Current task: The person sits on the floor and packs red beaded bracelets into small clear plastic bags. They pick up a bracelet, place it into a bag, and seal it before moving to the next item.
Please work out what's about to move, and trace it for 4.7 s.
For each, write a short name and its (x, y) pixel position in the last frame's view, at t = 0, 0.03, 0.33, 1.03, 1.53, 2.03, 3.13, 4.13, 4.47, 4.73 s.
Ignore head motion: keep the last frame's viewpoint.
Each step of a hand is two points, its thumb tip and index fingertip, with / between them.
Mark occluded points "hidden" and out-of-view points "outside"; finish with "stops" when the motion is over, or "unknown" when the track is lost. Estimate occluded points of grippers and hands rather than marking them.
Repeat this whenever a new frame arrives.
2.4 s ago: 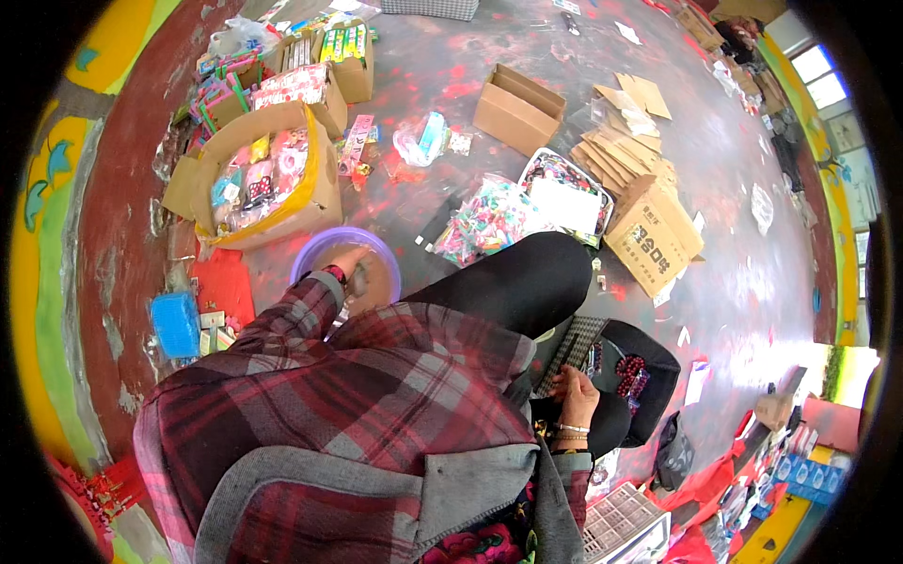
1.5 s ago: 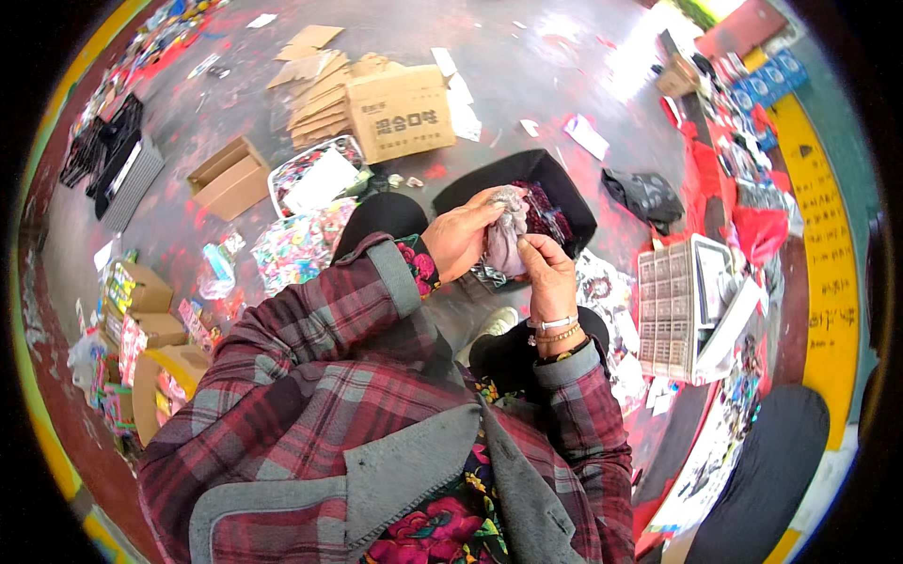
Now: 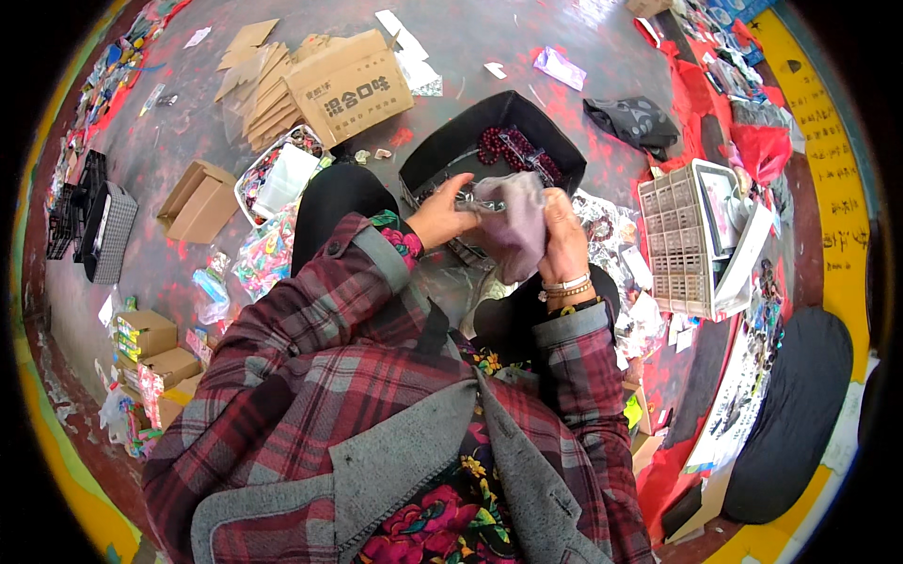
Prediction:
pale pink cloth: (514, 223) (509, 225) (499, 245) (507, 251) (580, 245) (616, 246) (626, 206) (560, 238) (555, 251) (557, 243)
red beaded bracelet: hidden hidden hidden hidden hidden hidden (516, 205) (521, 227) (513, 236) (511, 218)
left hand: (476, 214)/(473, 176) (481, 219)/(480, 177) (477, 230)/(489, 211) (494, 345)/(505, 345) (448, 249)/(463, 255) (504, 197)/(504, 193) (512, 204)/(512, 201) (537, 184)/(536, 222) (532, 192)/(526, 223) (521, 171)/(519, 204)
right hand: (557, 197)/(542, 197) (546, 201)/(531, 203) (533, 214)/(520, 221) (475, 251)/(471, 238) (557, 221)/(562, 217) (586, 228)/(600, 222) (608, 201)/(614, 187) (538, 197)/(532, 208) (538, 210)/(539, 213) (534, 206)/(535, 195)

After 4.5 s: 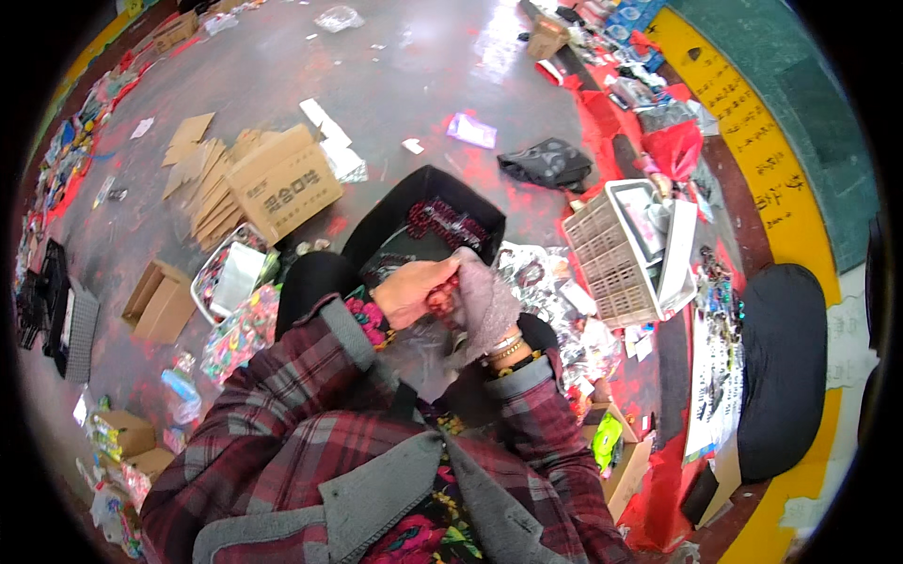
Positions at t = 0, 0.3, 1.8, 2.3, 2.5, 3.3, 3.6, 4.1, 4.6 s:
pale pink cloth: (483, 303) (482, 296) (493, 288) (492, 291) (488, 288) (494, 287) stops
red beaded bracelet: (443, 299) (438, 284) (452, 289) (451, 302) (449, 273) (451, 284) (462, 292) (452, 300) (451, 274)
left hand: (451, 258)/(452, 286) (439, 242)/(442, 271) (443, 255)/(448, 276) (448, 262)/(450, 287) (438, 245)/(447, 265) (446, 250)/(454, 272) (449, 255)/(456, 280) (451, 259)/(453, 285) (433, 237)/(451, 261)
right hand: (461, 272)/(463, 274) (455, 269)/(455, 260) (465, 257)/(462, 263) (461, 269)/(465, 268) (465, 264)/(462, 256) (470, 264)/(468, 248) (482, 255)/(477, 260) (465, 269)/(465, 267) (469, 263)/(463, 244)

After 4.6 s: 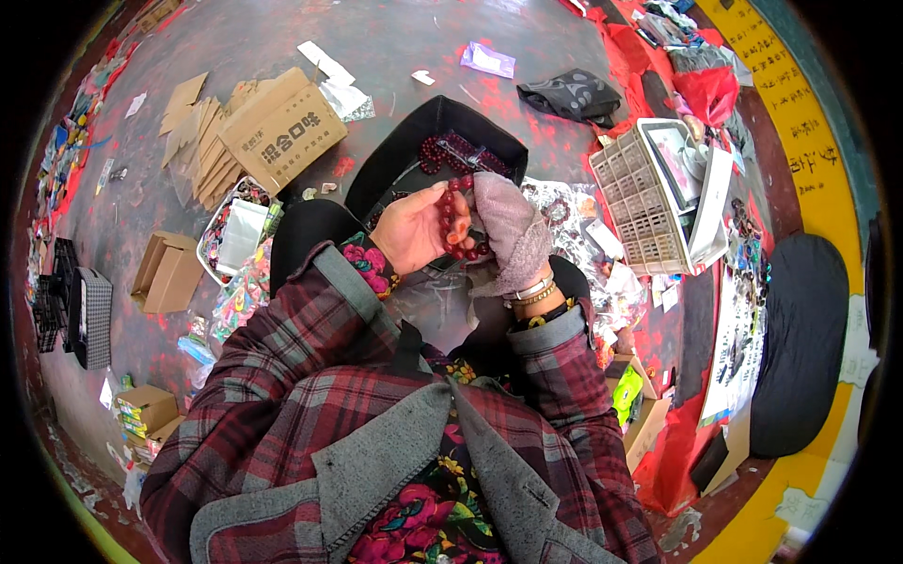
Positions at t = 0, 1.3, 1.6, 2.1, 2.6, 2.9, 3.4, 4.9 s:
red beaded bracelet: (460, 220) (461, 213) (464, 240) (465, 225) (465, 212) (460, 223) (461, 233) (462, 225)
left hand: (437, 178)/(460, 206) (436, 177)/(464, 187) (455, 198)/(469, 217) (452, 188)/(474, 202) (441, 177)/(460, 199) (439, 181)/(465, 208) (445, 182)/(465, 223) (446, 181)/(463, 207)
right hand: (481, 207)/(473, 185) (486, 191)/(477, 189) (484, 208)/(481, 199) (484, 210)/(481, 184) (506, 187)/(495, 188) (471, 208)/(467, 214) (493, 196)/(493, 196) (467, 223)/(466, 200)

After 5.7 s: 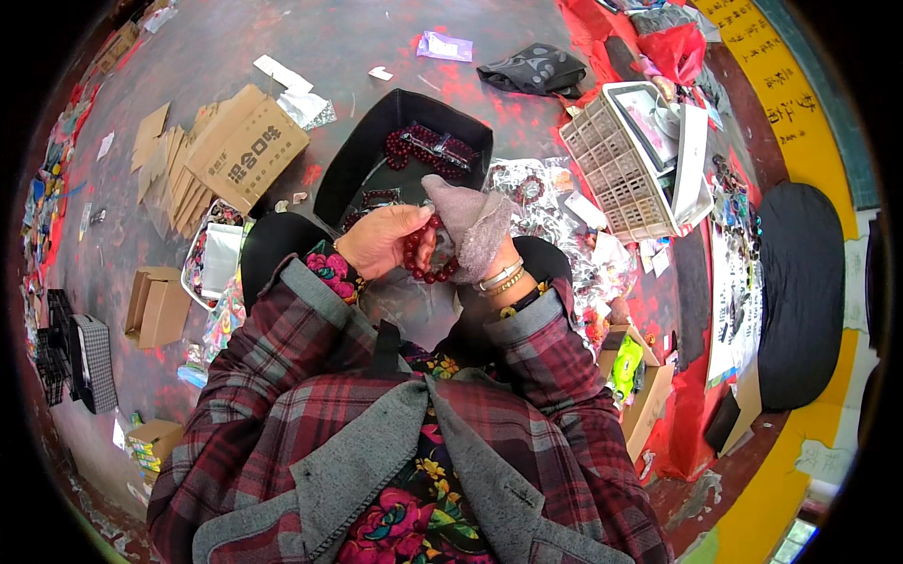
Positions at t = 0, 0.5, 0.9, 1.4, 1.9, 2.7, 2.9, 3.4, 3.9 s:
pale pink cloth: (471, 226) (464, 227) (468, 229) (475, 226) (475, 221) (478, 228) (488, 224) (458, 222) (436, 196)
red beaded bracelet: (430, 247) (421, 243) (412, 217) (421, 218) (428, 219) (430, 222) (428, 201) (434, 192) hidden
left hand: (417, 201)/(429, 231) (414, 195)/(425, 222) (387, 171)/(407, 207) (388, 172)/(414, 194) (390, 175)/(418, 200) (402, 181)/(438, 211) (397, 174)/(422, 197) (439, 219)/(443, 190) (412, 201)/(403, 166)
right hand: (441, 203)/(438, 182) (432, 205)/(438, 196) (425, 219)/(424, 191) (426, 193)/(435, 183) (442, 186)/(443, 190) (455, 181)/(448, 205) (443, 178)/(448, 177) (428, 174)/(432, 160) (401, 187)/(416, 151)

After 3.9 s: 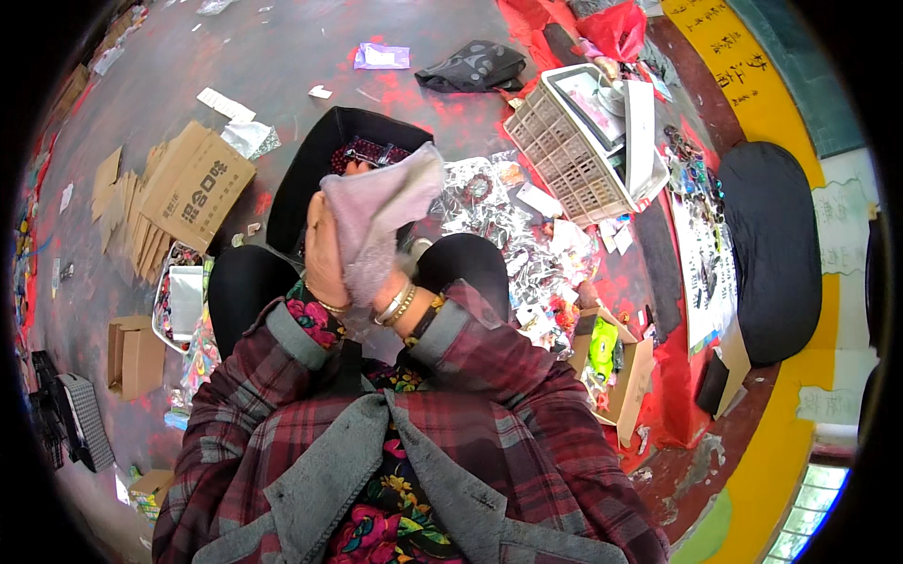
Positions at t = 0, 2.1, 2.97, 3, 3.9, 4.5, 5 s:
pale pink cloth: (375, 211) (399, 229) (383, 246) (383, 246) (401, 231) (471, 177) (438, 164)
red beaded bracelet: hidden (357, 229) (348, 206) (353, 202) (361, 265) (288, 206) (307, 209)
left hand: (348, 222)/(335, 189) (299, 203)/(358, 182) (313, 203)/(352, 198) (316, 202)/(357, 195) (351, 210)/(360, 215) (262, 184)/(281, 189) (287, 186)/(303, 194)
right hand: (340, 208)/(351, 170) (379, 179)/(367, 189) (345, 228)/(354, 225) (349, 221)/(360, 221) (363, 235)/(369, 222) (461, 163)/(469, 160) (452, 161)/(438, 164)

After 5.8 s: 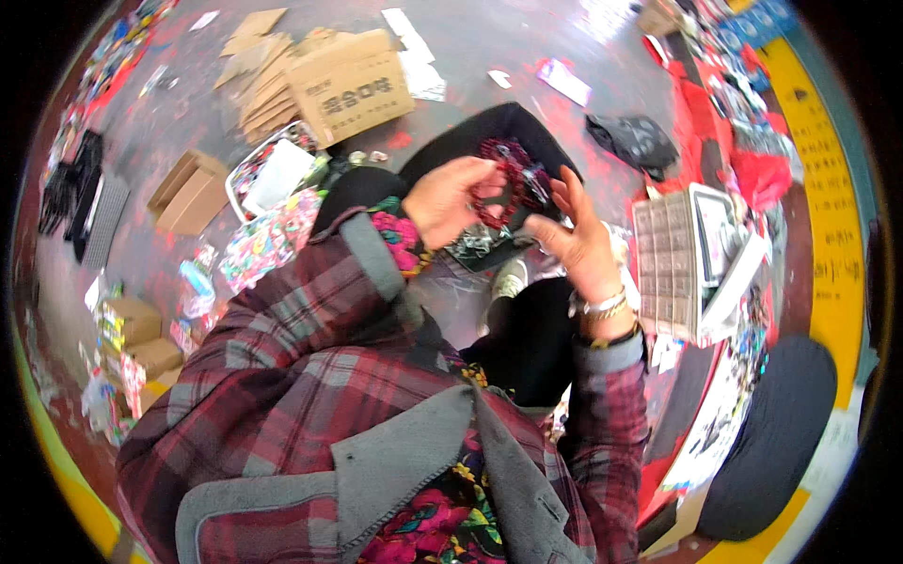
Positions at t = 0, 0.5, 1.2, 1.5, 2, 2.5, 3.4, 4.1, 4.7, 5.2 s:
red beaded bracelet: (498, 193) (512, 234) (511, 242) (508, 239) (499, 241) (497, 241) (493, 244) (498, 245) stops
stack of small clear plastic bags: (279, 176) (279, 176) (279, 176) (279, 176) (284, 180) (282, 171) (280, 234) (290, 237) stops
left hand: (486, 163)/(493, 168) (485, 234)/(496, 216) (250, 205)/(255, 211) (269, 221)/(260, 221) (266, 211)/(270, 220) (268, 195)/(259, 200) (290, 273)/(295, 272) (307, 269)/(317, 277) (309, 275)/(316, 276) (302, 265)/(308, 265)
right hand: (530, 222)/(567, 172) (508, 227)/(508, 209) (503, 234)/(496, 228) (501, 234)/(493, 230) (490, 234)/(487, 232) stops

